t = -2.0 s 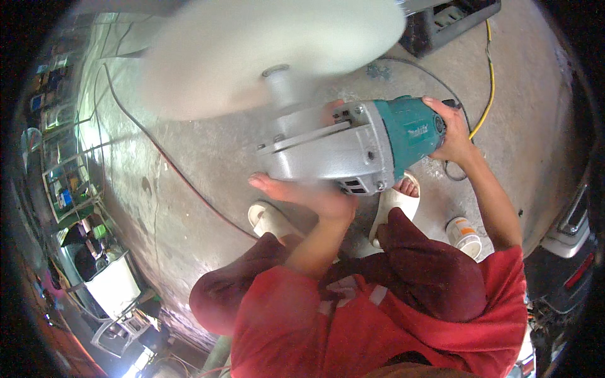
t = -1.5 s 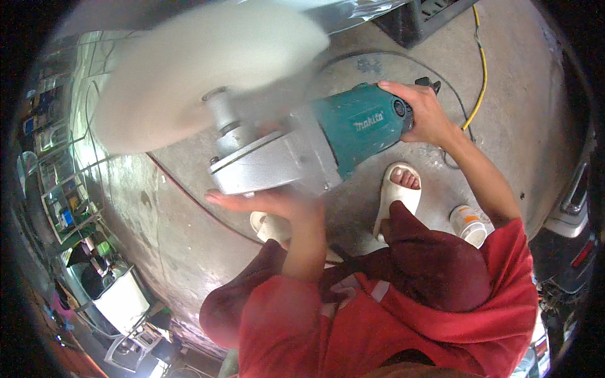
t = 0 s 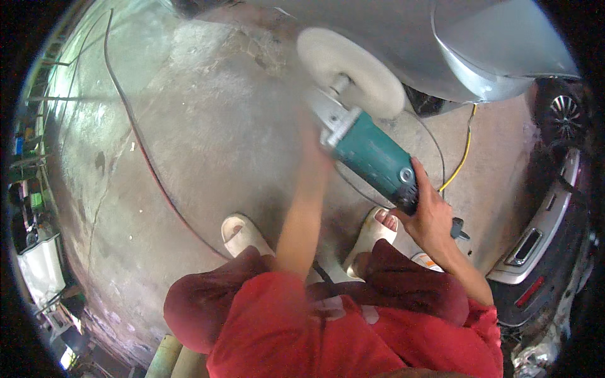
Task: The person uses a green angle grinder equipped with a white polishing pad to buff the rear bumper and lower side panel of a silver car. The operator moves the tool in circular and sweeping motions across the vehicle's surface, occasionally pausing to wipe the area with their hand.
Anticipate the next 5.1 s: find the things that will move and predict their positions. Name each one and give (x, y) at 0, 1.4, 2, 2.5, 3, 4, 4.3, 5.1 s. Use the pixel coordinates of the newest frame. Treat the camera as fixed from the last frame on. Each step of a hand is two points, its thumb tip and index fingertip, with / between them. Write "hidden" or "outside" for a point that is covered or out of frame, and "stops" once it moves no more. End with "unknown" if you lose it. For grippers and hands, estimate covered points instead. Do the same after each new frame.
green angle grinder with white polishing pad: (347, 130) (258, 71) (380, 151) (324, 107) (293, 89) (335, 135) (351, 153) (317, 116)
left hand: (296, 104)/(323, 95) (205, 60)/(236, 47) (325, 122)/(356, 116) (266, 94)/(289, 82) (219, 82)/(239, 72) (267, 117)/(278, 102) (267, 129)/(268, 113) (242, 92)/(264, 83)
right hand: (400, 211)/(417, 159) (352, 164)/(356, 102) (421, 205)/(432, 172) (389, 153)/(388, 115) (360, 135)/(361, 95) (390, 183)/(397, 145) (400, 200)/(412, 163) (378, 183)/(388, 142)

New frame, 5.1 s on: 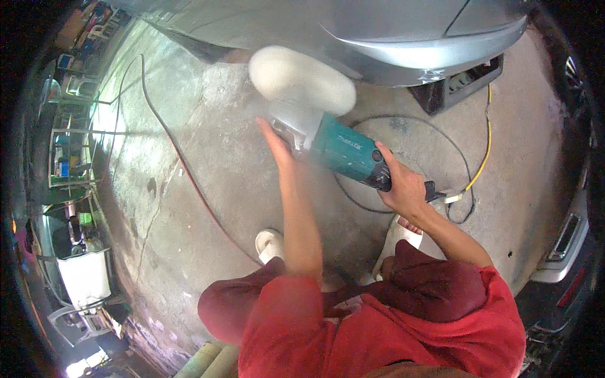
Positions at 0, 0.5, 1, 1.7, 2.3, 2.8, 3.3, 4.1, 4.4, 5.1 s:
green angle grinder with white polishing pad: (317, 132) (299, 121) (306, 129) (268, 104) (282, 107) (307, 126) (298, 134) (384, 167) (348, 150) (354, 133)
left hand: (254, 122)/(276, 112) (197, 97)/(235, 75) (251, 114)/(275, 103) (227, 100)/(251, 89) (194, 93)/(229, 76) (250, 110)/(273, 105) (225, 112)/(255, 99) (325, 161)/(308, 157) (316, 155)/(277, 148) (291, 132)/(311, 115)
right hand: (385, 185)/(382, 144) (371, 180)/(383, 134) (377, 182)/(373, 138) (340, 147)/(328, 105) (344, 163)/(354, 119) (361, 180)/(363, 139) (363, 181)/(367, 142) (423, 186)/(433, 155) (409, 176)/(410, 140) (414, 161)/(406, 128)

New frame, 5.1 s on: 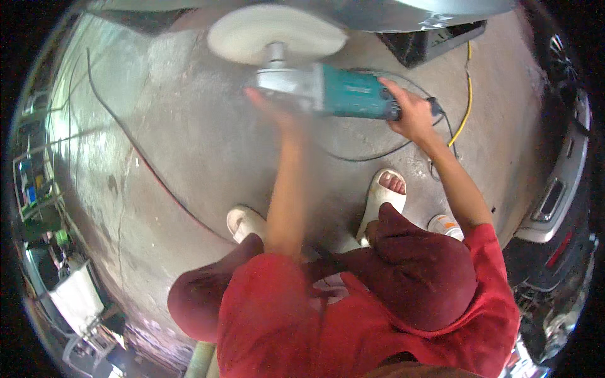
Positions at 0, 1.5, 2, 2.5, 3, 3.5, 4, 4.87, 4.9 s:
green angle grinder with white polishing pad: (312, 88) (321, 88) (384, 96) (336, 92) (312, 86) (359, 99) (303, 84) (341, 107) (332, 104)
left hand: (236, 99)/(259, 75) (251, 106)/(274, 81) (321, 109)/(346, 79) (273, 118)/(291, 86) (246, 118)/(260, 88) (293, 118)/(313, 84) (241, 107)/(257, 80) (256, 110)/(295, 78) (246, 108)/(282, 77)
right hand: (386, 113)/(375, 77) (395, 85)/(375, 53) (434, 93)/(421, 63) (402, 81)/(383, 54) (390, 77)/(368, 47) (420, 90)/(406, 60) (383, 82)/(361, 52) (404, 135)/(405, 98) (398, 132)/(399, 94)

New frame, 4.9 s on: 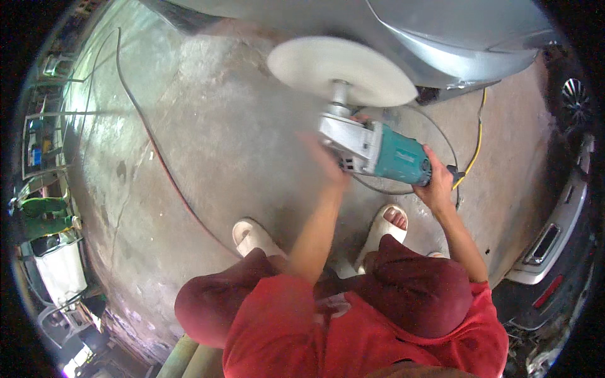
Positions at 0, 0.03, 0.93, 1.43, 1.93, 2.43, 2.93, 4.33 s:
green angle grinder with white polishing pad: (369, 145) (361, 141) (316, 114) (317, 129) (321, 136) (265, 87) (263, 86) (284, 116)
left hand: (297, 133)/(334, 110) (287, 129)/(322, 107) (208, 86)/(238, 77) (236, 104)/(261, 94) (245, 113)/(271, 103) (209, 80)/(240, 69) (182, 66)/(222, 49) (222, 92)/(261, 80)
right hand: (418, 178)/(425, 145) (413, 174)/(420, 141) (358, 168)/(379, 129) (366, 184)/(380, 142) (367, 189)/(386, 149) (326, 145)/(333, 96) (321, 148)/(335, 96) (341, 194)/(358, 135)

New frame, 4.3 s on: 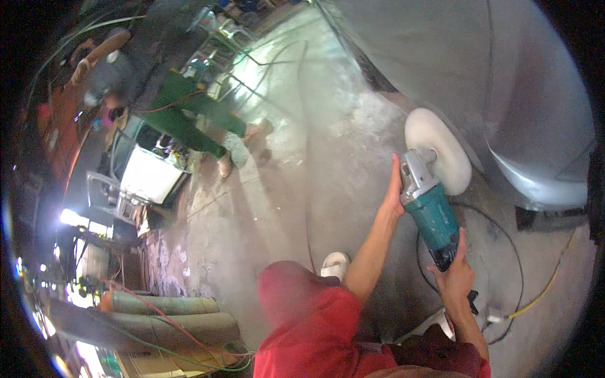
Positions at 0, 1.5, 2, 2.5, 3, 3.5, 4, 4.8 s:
green angle grinder with white polishing pad: (423, 191) (426, 192) (470, 238) (444, 202) (456, 210) (457, 220) (441, 192) (490, 253)
left hand: (391, 152)/(417, 157) (395, 157)/(413, 155) (433, 206)/(463, 209) (440, 215)/(462, 222) (441, 199)/(460, 207) (424, 192)/(447, 195) (400, 176)/(419, 169) (443, 230)/(466, 222)
right hand: (431, 268)/(463, 229) (444, 267)/(468, 229) (504, 289)/(513, 257) (486, 245)/(486, 217) (499, 259)/(501, 229) (509, 269)/(507, 242) (490, 241)/(488, 207) (517, 274)/(527, 248)

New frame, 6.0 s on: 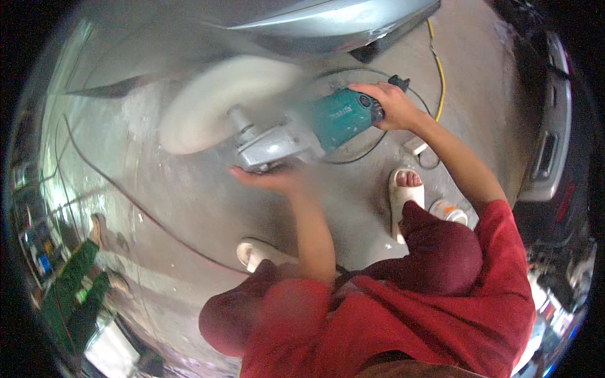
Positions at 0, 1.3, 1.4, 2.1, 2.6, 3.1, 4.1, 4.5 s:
green angle grinder with white polishing pad: (301, 135) (350, 125) (339, 126) (390, 90) (367, 103) (356, 120) (336, 131) (378, 101)
left hand: (227, 173)/(241, 133) (319, 182)/(295, 137) (307, 183)/(289, 137) (347, 113)/(346, 83) (325, 127)/(328, 95) (320, 161)/(308, 119) (303, 182)/(287, 137) (351, 134)/(344, 108)
right hand: (373, 119)/(350, 87) (385, 91)/(370, 67) (380, 91)/(362, 69) (437, 75)/(424, 52) (430, 79)/(414, 58) (401, 80)/(382, 58) (379, 100)/(363, 76) (394, 106)/(390, 74)

